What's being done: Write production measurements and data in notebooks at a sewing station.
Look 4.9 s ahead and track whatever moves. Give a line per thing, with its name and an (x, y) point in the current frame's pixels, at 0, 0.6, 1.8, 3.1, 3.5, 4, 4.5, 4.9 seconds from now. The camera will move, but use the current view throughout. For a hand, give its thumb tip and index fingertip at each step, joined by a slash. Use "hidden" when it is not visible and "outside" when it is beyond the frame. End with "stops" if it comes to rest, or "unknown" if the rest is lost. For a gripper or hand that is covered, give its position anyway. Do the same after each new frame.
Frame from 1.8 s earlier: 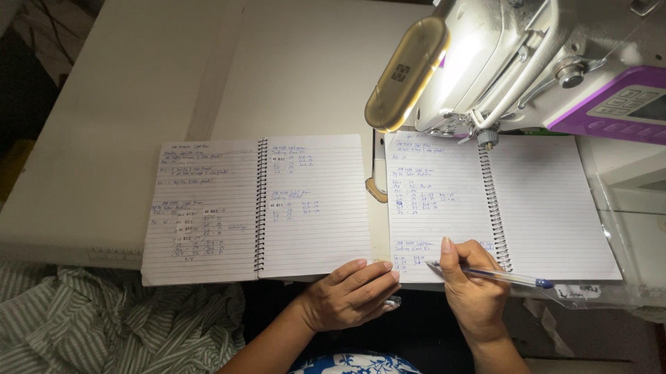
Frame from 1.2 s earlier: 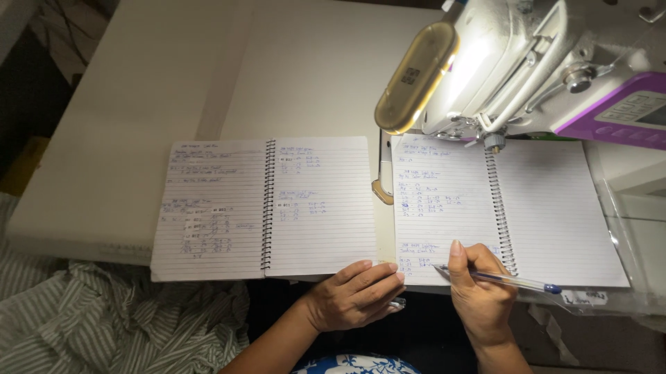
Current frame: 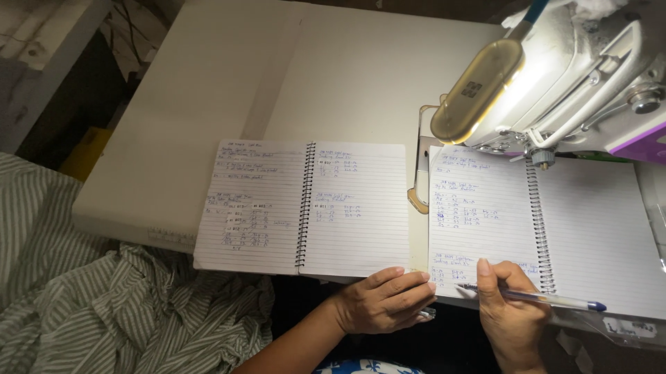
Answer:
blue ballpoint pen: (532, 297) (519, 299) (524, 300) (535, 296) outside outside (646, 294) (607, 284)
right hand: (485, 264)/(484, 286) (474, 262)/(474, 287) (481, 264)/(482, 292) (491, 262)/(490, 288) outside (651, 284)/outside (595, 257)/(580, 282) (552, 252)/(552, 279)

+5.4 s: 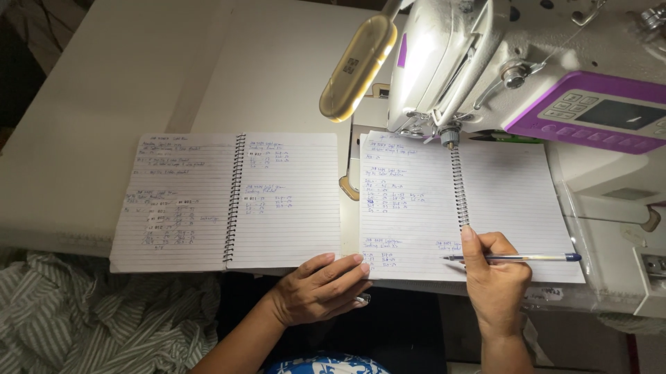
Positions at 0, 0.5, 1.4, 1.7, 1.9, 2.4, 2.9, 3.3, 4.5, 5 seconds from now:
blue ballpoint pen: (512, 258) (506, 256) (502, 261) (496, 263) (495, 264) (496, 263) (499, 264) (499, 264) (497, 261) (490, 265)
right hand: (468, 231)/(468, 255) (463, 231)/(462, 256) (452, 235)/(455, 259) (453, 233)/(456, 260) (455, 234)/(459, 264) (458, 233)/(459, 263) (460, 233)/(460, 263) (460, 234)/(461, 263) (454, 234)/(454, 256) (449, 235)/(453, 260)

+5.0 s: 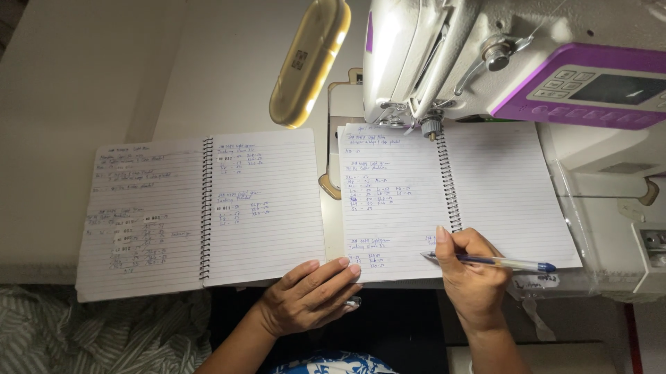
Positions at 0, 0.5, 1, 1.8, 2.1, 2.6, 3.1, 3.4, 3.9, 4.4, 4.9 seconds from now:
blue ballpoint pen: (487, 261) (485, 262) (487, 260) (487, 261) (490, 261) (490, 261) (524, 275) (502, 265) (489, 265) (486, 265) (493, 266)
right hand: (441, 231)/(448, 257) (437, 230)/(444, 256) (442, 230)/(449, 259) (444, 230)/(450, 260) (450, 229)/(455, 260) (448, 228)/(453, 262) (466, 236)/(484, 240) (458, 235)/(460, 260) (449, 234)/(449, 259) (449, 235)/(449, 262) (455, 235)/(455, 268)

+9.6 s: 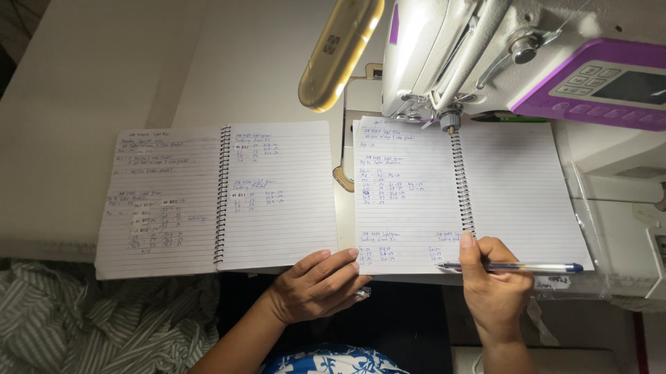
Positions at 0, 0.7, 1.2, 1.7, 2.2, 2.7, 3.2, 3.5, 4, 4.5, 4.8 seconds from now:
blue ballpoint pen: (509, 267) (502, 268) (505, 267) (506, 267) (509, 268) (510, 268) (550, 251) (526, 250) (518, 265) (527, 253) (522, 254)
right hand: (469, 237)/(472, 270) (462, 236)/(462, 266) (468, 236)/(470, 272) (468, 236)/(473, 272) (471, 236)/(474, 273) (473, 235)/(477, 273) (494, 221)/(500, 239) (483, 222)/(487, 251) (476, 234)/(484, 271) (476, 225)/(480, 245) (480, 224)/(483, 254)

